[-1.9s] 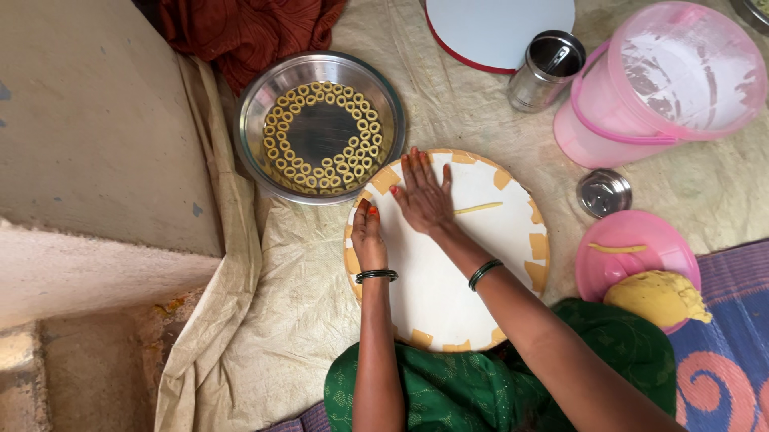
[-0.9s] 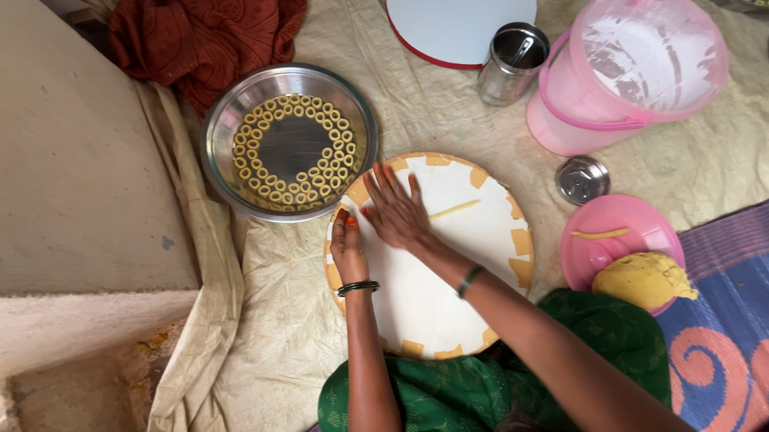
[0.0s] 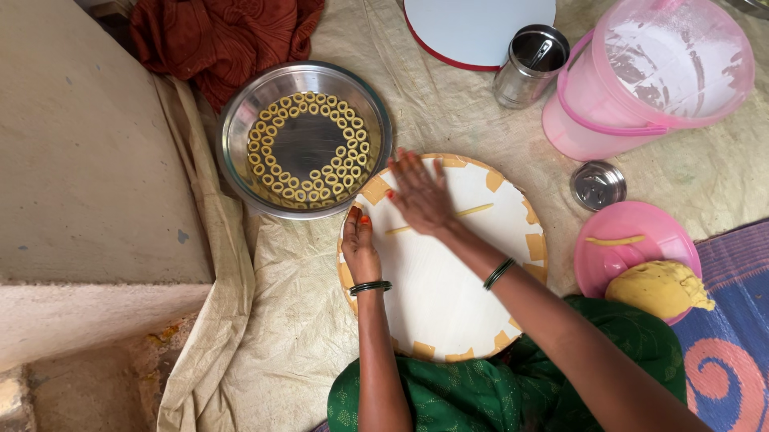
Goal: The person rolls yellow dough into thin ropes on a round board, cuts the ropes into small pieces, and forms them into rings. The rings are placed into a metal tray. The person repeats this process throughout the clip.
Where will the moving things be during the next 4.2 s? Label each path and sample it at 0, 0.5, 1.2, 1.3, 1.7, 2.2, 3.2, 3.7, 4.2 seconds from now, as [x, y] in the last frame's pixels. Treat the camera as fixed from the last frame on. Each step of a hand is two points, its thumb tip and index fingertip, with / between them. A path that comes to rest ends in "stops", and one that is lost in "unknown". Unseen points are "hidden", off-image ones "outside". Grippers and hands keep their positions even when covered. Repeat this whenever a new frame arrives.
long yellow dough rope: [440, 218] [456, 270] [444, 237] [451, 256] [441, 235] [452, 246] [462, 261] [448, 207] [462, 248]
right hand: [387, 193]/[392, 159] [441, 298]/[442, 256] [423, 230]/[425, 196] [432, 265]/[434, 227] [419, 227]/[421, 192] [457, 249]/[461, 212] [482, 276]/[485, 237] [453, 175]/[459, 146] [470, 255]/[471, 218]

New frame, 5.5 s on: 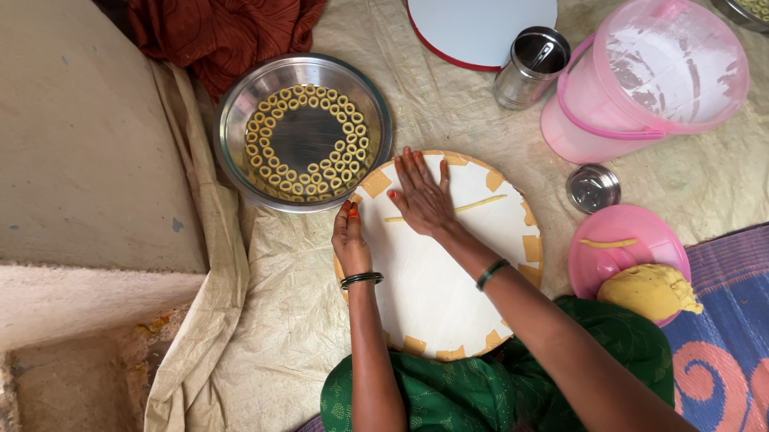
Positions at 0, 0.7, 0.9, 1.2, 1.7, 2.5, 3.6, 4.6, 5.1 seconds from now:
long yellow dough rope: [446, 210] [449, 232] [442, 221] [451, 254] [441, 228] [444, 242] [441, 229] [443, 229] [456, 247]
left hand: [352, 214]/[348, 201] [349, 215]/[344, 202] [346, 216]/[342, 202] [342, 216]/[341, 202] [337, 217]/[335, 202] [333, 216]/[331, 202] [341, 217]/[340, 205] stops
right hand: [389, 189]/[398, 156] [371, 239]/[376, 201] [363, 200]/[371, 163] [380, 289]/[380, 246] [355, 226]/[363, 185] [364, 264]/[363, 221] [427, 204]/[432, 172] [439, 201]/[444, 170] [477, 222]/[478, 187]

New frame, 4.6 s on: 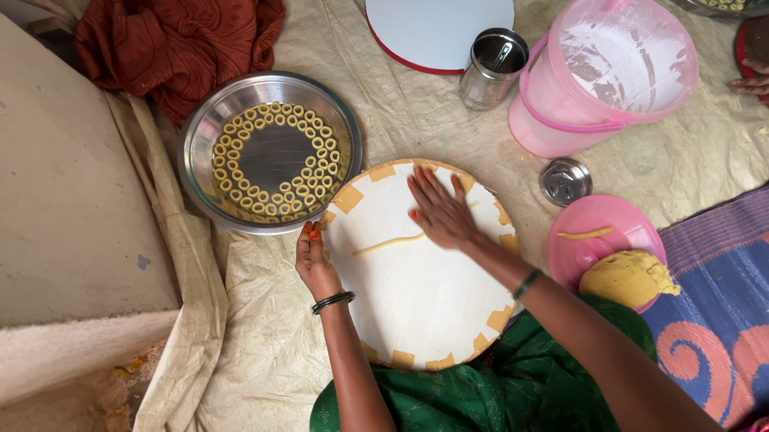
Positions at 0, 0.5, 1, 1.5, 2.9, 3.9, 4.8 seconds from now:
long yellow dough rope: [417, 236] [432, 253] [424, 233] [431, 250] [413, 246] [410, 248] [420, 251]
left hand: [314, 236]/[310, 223] [316, 236]/[312, 222] [315, 236]/[310, 224] [339, 235]/[336, 225] [347, 259]/[336, 241] [338, 239]/[315, 223] [338, 239]/[315, 223]
right hand: [409, 209]/[411, 177] [450, 226]/[448, 191] [428, 179]/[429, 148] [474, 203]/[471, 176] [405, 232]/[405, 197] [389, 228]/[388, 194] [426, 218]/[423, 187]

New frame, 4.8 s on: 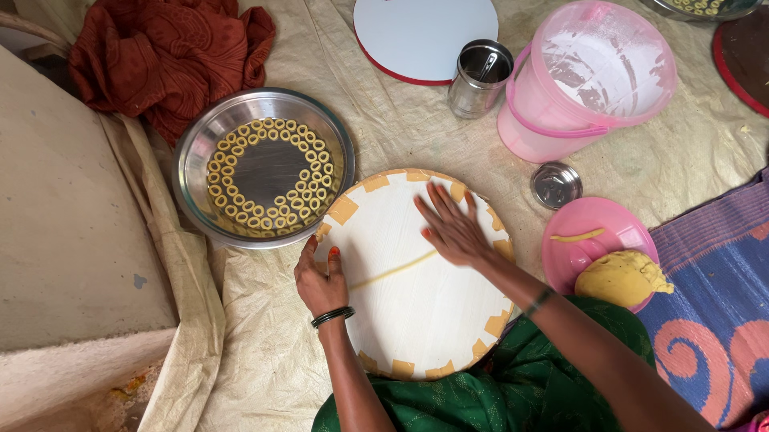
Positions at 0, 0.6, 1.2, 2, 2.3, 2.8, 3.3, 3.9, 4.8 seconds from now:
long yellow dough rope: [418, 260] [420, 263] [412, 246] stops
left hand: [336, 252]/[312, 237] [336, 254]/[313, 238] [334, 254]/[312, 239] [335, 256]/[313, 240] [360, 274]/[347, 250] [353, 272]/[352, 261] [351, 273]/[355, 266] [348, 273]/[353, 266] [336, 269]/[327, 249]
right hand: [423, 227]/[418, 196] [442, 220]/[440, 188] [428, 182]/[429, 151] [448, 178]/[450, 149] [490, 187]/[497, 163] [468, 231]/[459, 220] [465, 230]/[460, 220] [461, 224]/[458, 219] [425, 206]/[425, 175]

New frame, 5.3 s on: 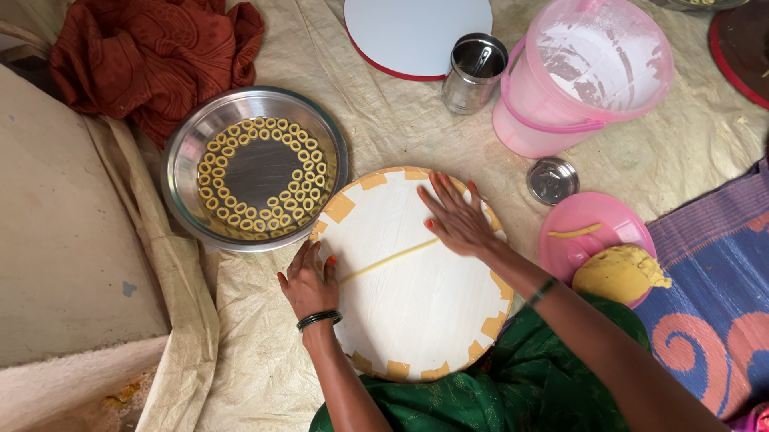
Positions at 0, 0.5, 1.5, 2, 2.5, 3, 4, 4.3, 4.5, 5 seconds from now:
long yellow dough rope: [410, 250] [409, 239] [407, 235] [416, 261] [406, 237] [417, 264] [411, 247] [407, 231] [411, 237] [416, 254]
right hand: [425, 219]/[421, 186] [416, 196]/[414, 166] [403, 194]/[401, 163] [417, 265]/[406, 230] [383, 204]/[380, 173] [404, 268]/[393, 233] [388, 234]/[382, 200] [396, 181]/[392, 151] [427, 196]/[424, 166] [436, 214]/[432, 183]

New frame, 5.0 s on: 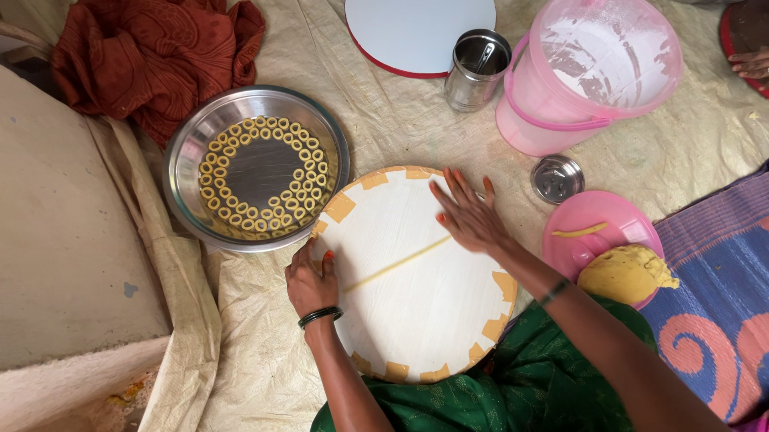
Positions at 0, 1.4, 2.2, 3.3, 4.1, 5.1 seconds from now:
long yellow dough rope: [418, 253] [414, 236] [415, 240] [415, 238] [415, 234] [420, 243]
left hand: [328, 260]/[311, 238] [315, 257]/[307, 239] [267, 274]/[264, 253] [264, 273]/[260, 256] [270, 273]/[267, 254] [273, 270]/[270, 253]
right hand: [438, 213]/[434, 182] [382, 220]/[377, 188] [330, 233]/[326, 198] [326, 248]/[320, 213] [368, 204]/[365, 171] [408, 217]/[405, 186]

